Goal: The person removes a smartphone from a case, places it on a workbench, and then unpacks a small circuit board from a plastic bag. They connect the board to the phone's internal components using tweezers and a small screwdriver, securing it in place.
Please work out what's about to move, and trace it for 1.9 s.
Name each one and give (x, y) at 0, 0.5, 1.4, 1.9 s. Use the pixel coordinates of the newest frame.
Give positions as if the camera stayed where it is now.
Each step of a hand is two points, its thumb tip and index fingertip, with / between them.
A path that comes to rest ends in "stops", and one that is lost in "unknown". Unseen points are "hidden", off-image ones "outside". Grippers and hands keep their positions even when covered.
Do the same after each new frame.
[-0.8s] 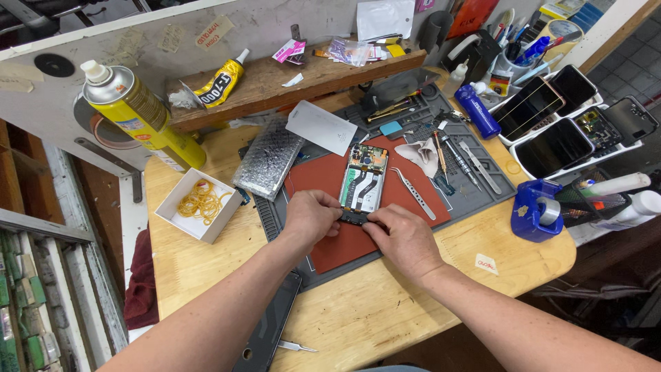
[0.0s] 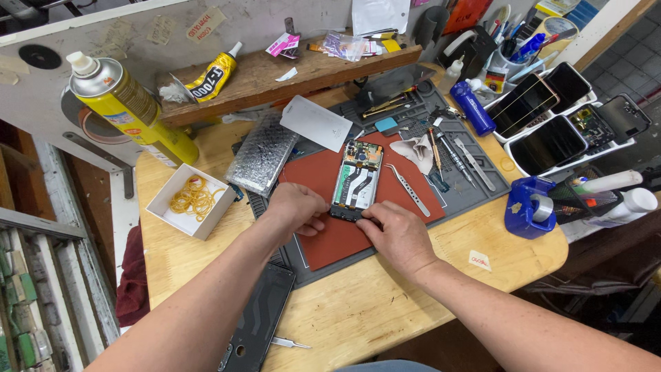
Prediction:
small black phone module: (345, 213) (349, 214) (354, 214) (358, 215)
left hand: (326, 205)/(325, 208) (338, 212)/(324, 212) (344, 211)/(325, 216) (350, 216)/(326, 218)

